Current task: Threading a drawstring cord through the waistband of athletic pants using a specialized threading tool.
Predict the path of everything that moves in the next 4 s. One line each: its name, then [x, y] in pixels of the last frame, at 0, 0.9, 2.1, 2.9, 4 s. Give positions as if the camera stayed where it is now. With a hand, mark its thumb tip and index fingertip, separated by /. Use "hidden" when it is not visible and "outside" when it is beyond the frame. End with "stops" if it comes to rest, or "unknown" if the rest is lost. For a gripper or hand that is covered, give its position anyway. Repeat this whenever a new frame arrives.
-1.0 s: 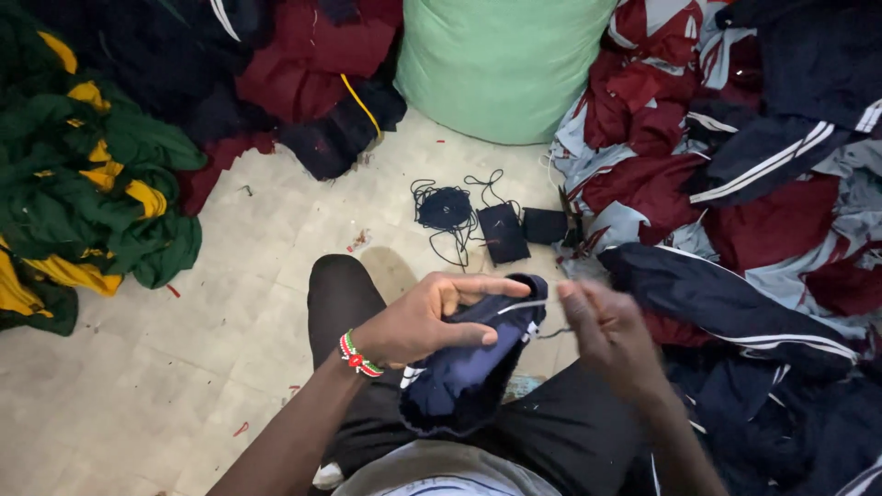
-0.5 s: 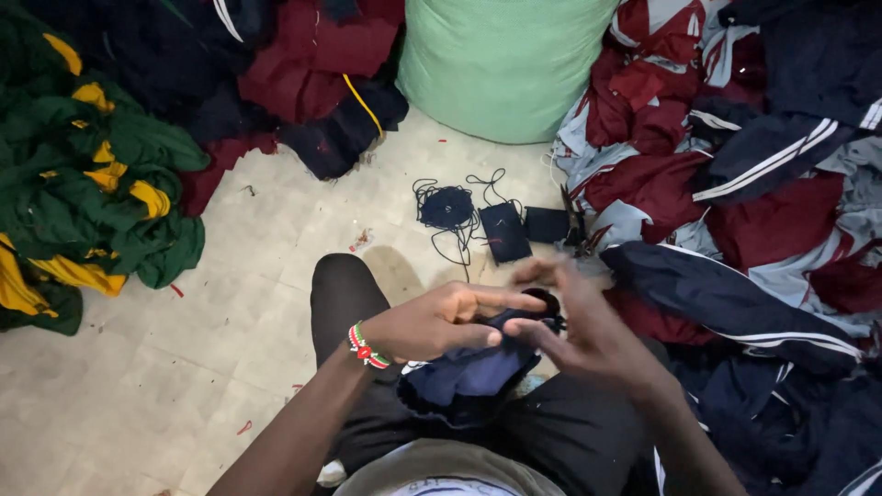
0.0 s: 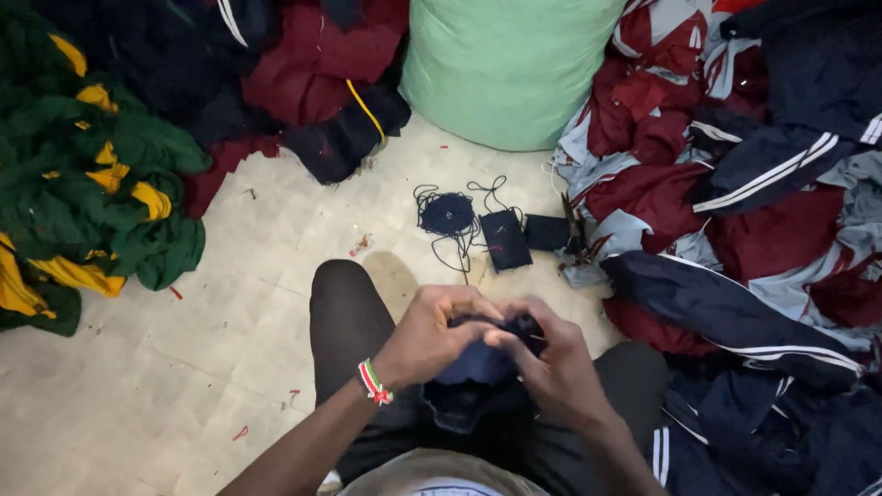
navy athletic pants with white stripes: [477, 372] [506, 364] [513, 333] [528, 344] [505, 339]
left hand: [496, 327]/[504, 321] [503, 318]/[452, 336] [511, 304]/[506, 295] [530, 320]/[531, 321] [508, 300]/[480, 335]
right hand: [489, 335]/[498, 326] [564, 317]/[572, 342] [553, 304]/[551, 301] [565, 294]/[577, 304] [550, 308]/[558, 325]

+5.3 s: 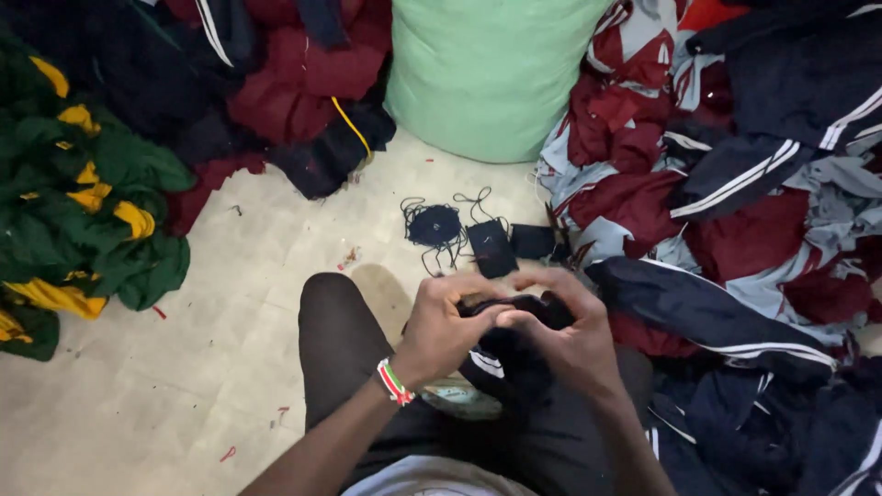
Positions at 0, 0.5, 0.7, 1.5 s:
left hand: [513, 307]/[513, 291] [505, 327]/[513, 320] [509, 333]/[495, 345] [450, 335]/[479, 323]
right hand: [492, 316]/[511, 284] [578, 295]/[570, 319] [516, 312]/[522, 278] [538, 324]/[556, 337]

